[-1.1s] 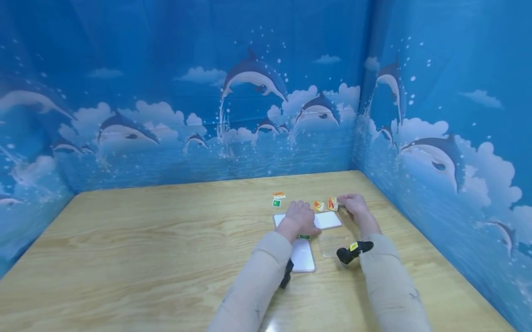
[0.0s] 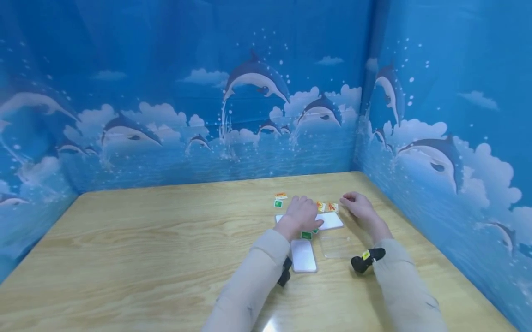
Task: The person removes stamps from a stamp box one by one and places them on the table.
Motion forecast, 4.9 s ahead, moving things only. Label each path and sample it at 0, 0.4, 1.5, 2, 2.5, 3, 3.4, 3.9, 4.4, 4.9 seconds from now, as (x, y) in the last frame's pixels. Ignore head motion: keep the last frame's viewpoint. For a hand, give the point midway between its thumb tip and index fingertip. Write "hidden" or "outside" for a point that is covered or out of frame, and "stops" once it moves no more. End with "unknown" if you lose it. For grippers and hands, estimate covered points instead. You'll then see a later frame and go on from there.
clear plastic box lid: (336, 246) (336, 246) (335, 247) (334, 246) (329, 227) (326, 221) stops
left hand: (318, 219) (323, 232) (328, 256) (327, 250) (321, 233) (317, 227) stops
right hand: (342, 198) (340, 204) (336, 252) (338, 246) (333, 230) (329, 221) stops

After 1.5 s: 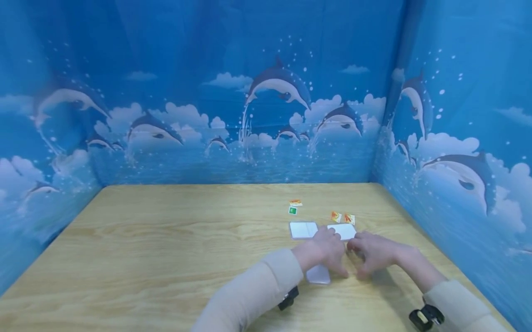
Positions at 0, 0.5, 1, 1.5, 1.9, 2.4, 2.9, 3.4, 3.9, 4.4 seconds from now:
clear plastic box lid: (351, 259) (350, 257) (346, 237) (342, 231) stops
left hand: (343, 267) (343, 261) (337, 243) (332, 236) stops
right hand: (353, 264) (354, 258) (350, 241) (345, 232) stops

